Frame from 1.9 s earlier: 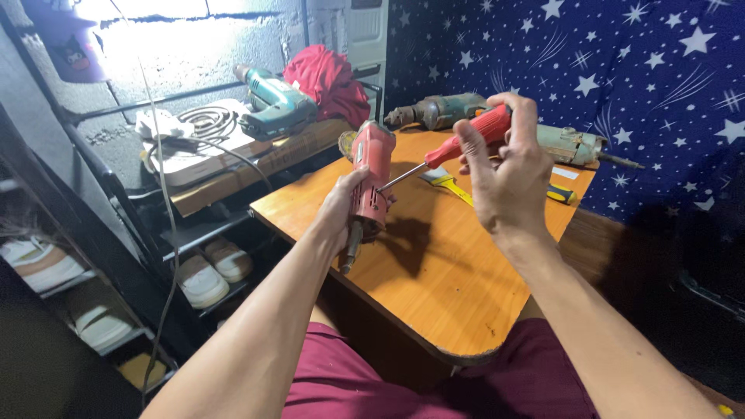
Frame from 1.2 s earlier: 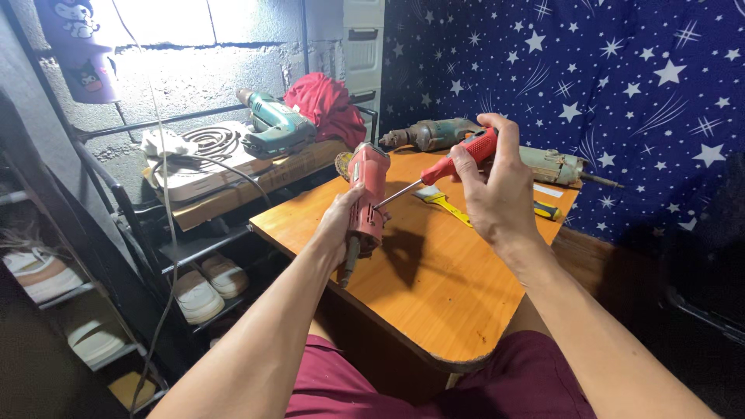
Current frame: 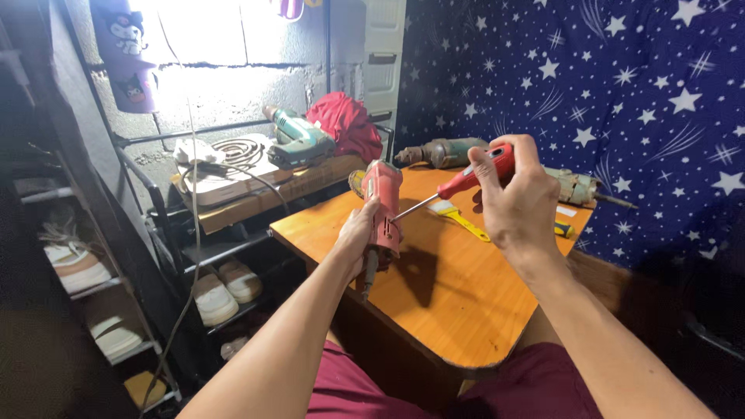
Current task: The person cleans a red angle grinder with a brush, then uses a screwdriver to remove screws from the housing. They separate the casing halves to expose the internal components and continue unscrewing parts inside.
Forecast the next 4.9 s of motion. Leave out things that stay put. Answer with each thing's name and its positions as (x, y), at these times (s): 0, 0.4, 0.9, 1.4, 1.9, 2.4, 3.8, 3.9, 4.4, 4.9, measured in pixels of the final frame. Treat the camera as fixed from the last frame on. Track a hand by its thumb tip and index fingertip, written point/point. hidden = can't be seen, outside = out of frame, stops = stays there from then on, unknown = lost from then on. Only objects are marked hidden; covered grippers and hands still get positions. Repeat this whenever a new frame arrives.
right hand: (472, 153)/(492, 154) (474, 157)/(494, 154) (472, 149)/(494, 140) (478, 142)/(491, 137) (471, 156)/(493, 124) (465, 148)/(482, 128) (477, 147)/(493, 127) (468, 148)/(490, 126) (470, 141)/(482, 108) (481, 148)/(484, 116)

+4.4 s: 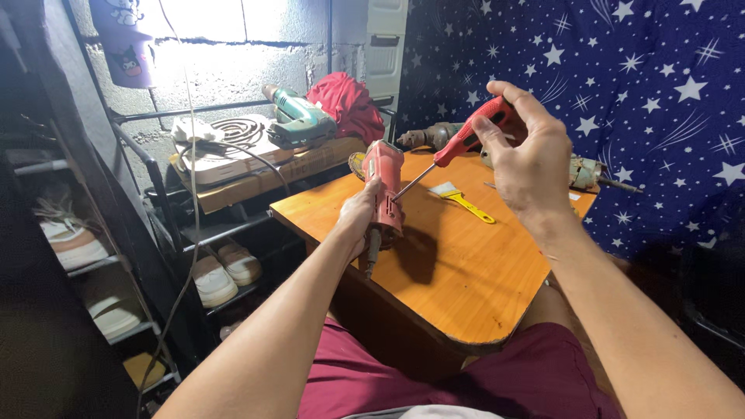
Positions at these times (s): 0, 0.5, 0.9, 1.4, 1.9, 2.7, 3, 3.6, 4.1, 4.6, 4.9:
right hand: (474, 117)/(486, 83) (483, 124)/(487, 92) (473, 116)/(486, 97) (488, 124)/(491, 96) (476, 120)/(491, 86) (496, 129)/(502, 100) (489, 130)/(503, 100) (490, 131)/(498, 94) (496, 125)/(505, 86) (491, 127)/(501, 91) (488, 119)/(499, 93)

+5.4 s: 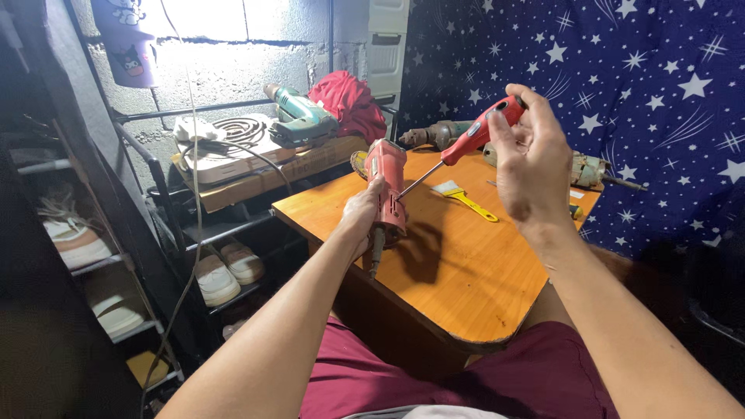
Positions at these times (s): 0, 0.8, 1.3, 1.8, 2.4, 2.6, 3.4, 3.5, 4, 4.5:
red-handled screwdriver: (460, 148) (465, 149) (466, 149) (467, 151) (468, 152) (469, 156) (467, 150) (468, 153) (467, 153) (475, 159)
right hand: (494, 116)/(508, 92) (502, 124)/(510, 84) (497, 122)/(510, 86) (503, 126)/(517, 89) (508, 125)/(521, 102) (501, 125)/(513, 122) (497, 124)/(515, 95) (491, 127)/(511, 105) (486, 139)/(507, 108) (499, 129)/(516, 132)

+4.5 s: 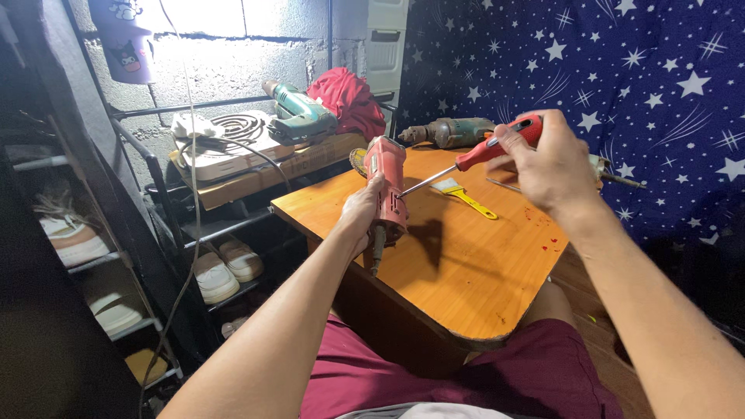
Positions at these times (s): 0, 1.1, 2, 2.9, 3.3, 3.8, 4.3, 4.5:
red angle grinder: (390, 186) (390, 186) (382, 186) (378, 187) stops
red-handled screwdriver: (475, 156) (436, 176) (401, 176) (445, 202) (452, 199) (450, 165) (457, 146) (463, 150)
left hand: (379, 172)/(392, 189) (380, 174)/(393, 190) (368, 175)/(389, 179) (361, 174)/(394, 180) stops
right hand: (500, 126)/(516, 129) (411, 187)/(422, 200) (392, 189)/(407, 196) (440, 210)/(460, 215) (444, 212)/(462, 217) (456, 173)/(464, 162) (469, 121)/(504, 107) (475, 123)/(512, 111)

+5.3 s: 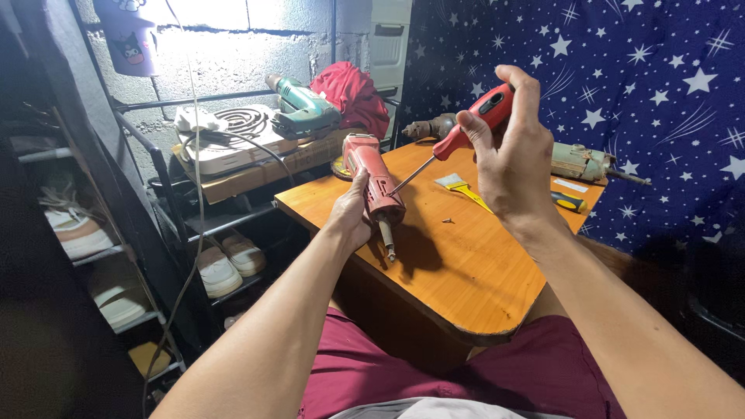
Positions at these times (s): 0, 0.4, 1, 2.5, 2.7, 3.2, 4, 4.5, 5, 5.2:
right hand: (459, 112)/(498, 74) (466, 90)/(483, 70) (477, 91)/(487, 62) (466, 90)/(475, 54) (462, 87)/(474, 62) (470, 93)/(487, 64) (466, 94)/(484, 68) (456, 88)/(474, 65) (468, 88)/(474, 59) (473, 81)/(485, 61)

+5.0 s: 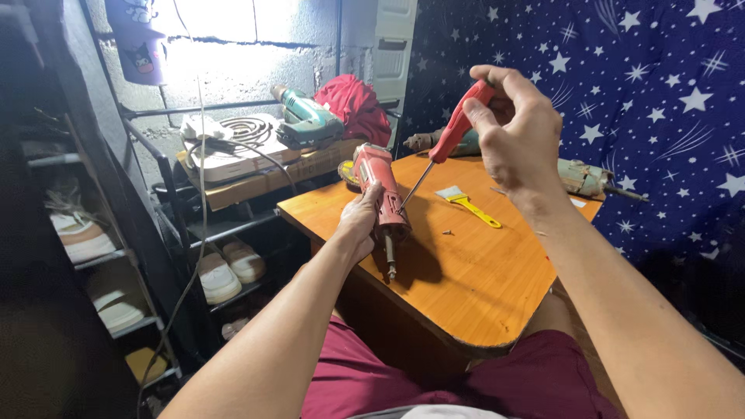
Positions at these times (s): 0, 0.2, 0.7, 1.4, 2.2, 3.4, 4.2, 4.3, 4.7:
right hand: (470, 101)/(476, 74) (475, 95)/(487, 76) (465, 103)/(480, 75) (464, 99)/(486, 85) (462, 102)/(482, 79) (450, 97)/(458, 64) (466, 97)/(473, 67) (469, 100)/(473, 65) (462, 96)/(465, 70)

